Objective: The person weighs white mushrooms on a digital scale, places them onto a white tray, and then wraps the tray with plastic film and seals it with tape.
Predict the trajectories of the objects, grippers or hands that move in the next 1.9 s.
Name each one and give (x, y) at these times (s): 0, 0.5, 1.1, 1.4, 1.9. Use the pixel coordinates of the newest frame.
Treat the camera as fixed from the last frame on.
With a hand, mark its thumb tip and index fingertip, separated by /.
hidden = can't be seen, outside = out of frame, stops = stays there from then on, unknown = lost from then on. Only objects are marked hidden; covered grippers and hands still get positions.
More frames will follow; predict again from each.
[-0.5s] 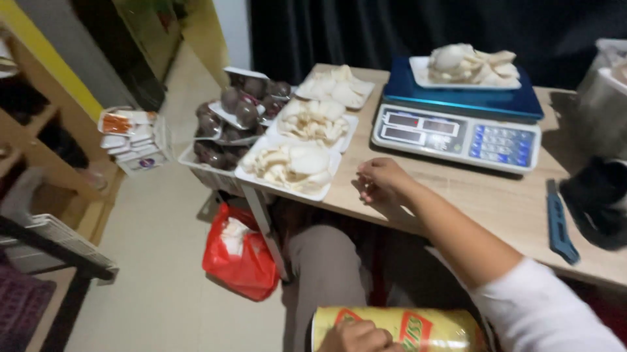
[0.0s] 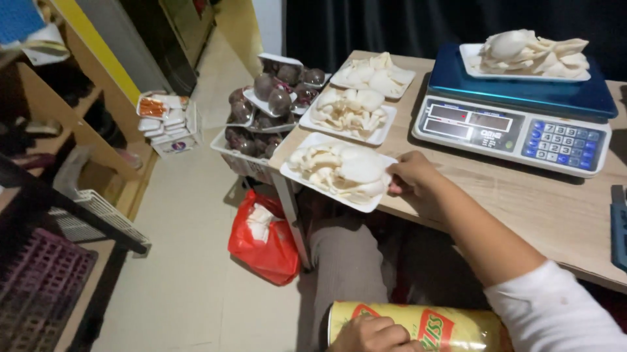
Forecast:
white tray of oyster mushrooms: (339, 171) (413, 192) (416, 240) (412, 271) (393, 297)
yellow roll of plastic film: (416, 329) (433, 347) (437, 332) (442, 341) hidden
left hand: (408, 335)/(420, 345) (427, 347)/outside outside outside outside
right hand: (391, 172)/(389, 173) (474, 193)/(466, 190) (485, 233)/(467, 221) (473, 256)/(459, 245) (445, 265)/(427, 253)

